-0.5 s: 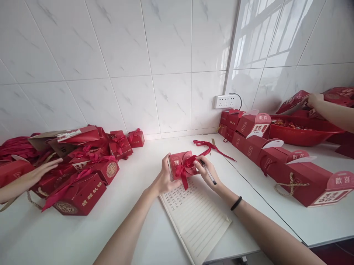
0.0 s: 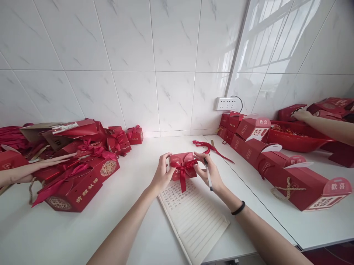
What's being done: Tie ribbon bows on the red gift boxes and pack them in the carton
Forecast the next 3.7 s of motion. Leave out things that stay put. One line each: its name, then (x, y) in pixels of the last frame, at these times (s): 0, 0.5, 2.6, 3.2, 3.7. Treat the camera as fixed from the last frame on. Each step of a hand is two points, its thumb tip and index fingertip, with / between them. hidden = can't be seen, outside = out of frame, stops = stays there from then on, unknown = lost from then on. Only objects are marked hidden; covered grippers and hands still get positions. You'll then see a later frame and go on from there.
clear pen with black grip and cap: (209, 175) (213, 175) (209, 176) (210, 180) (207, 185)
right hand: (195, 165)/(196, 158) (196, 159)/(198, 166) (194, 168)/(198, 167) (193, 172)/(197, 169) (193, 173)/(195, 170)

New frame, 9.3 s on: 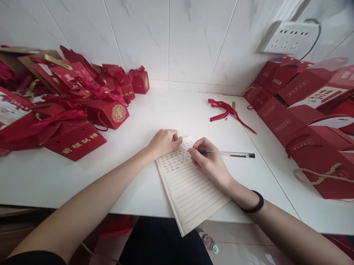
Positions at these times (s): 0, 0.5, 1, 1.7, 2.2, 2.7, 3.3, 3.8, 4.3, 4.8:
clear pen with black grip and cap: (224, 153) (214, 153) (213, 153) (214, 153) (215, 150) (216, 148) (207, 150) (208, 152) (208, 151) (211, 146)
right hand: (189, 148)/(196, 151) (185, 155)/(197, 163) (186, 157)/(197, 164) (186, 156)/(197, 163) (186, 152)/(198, 161) (211, 135)/(203, 134) (181, 154)/(191, 160) (184, 157)/(194, 162) (184, 157)/(195, 162) (187, 150)/(198, 157)

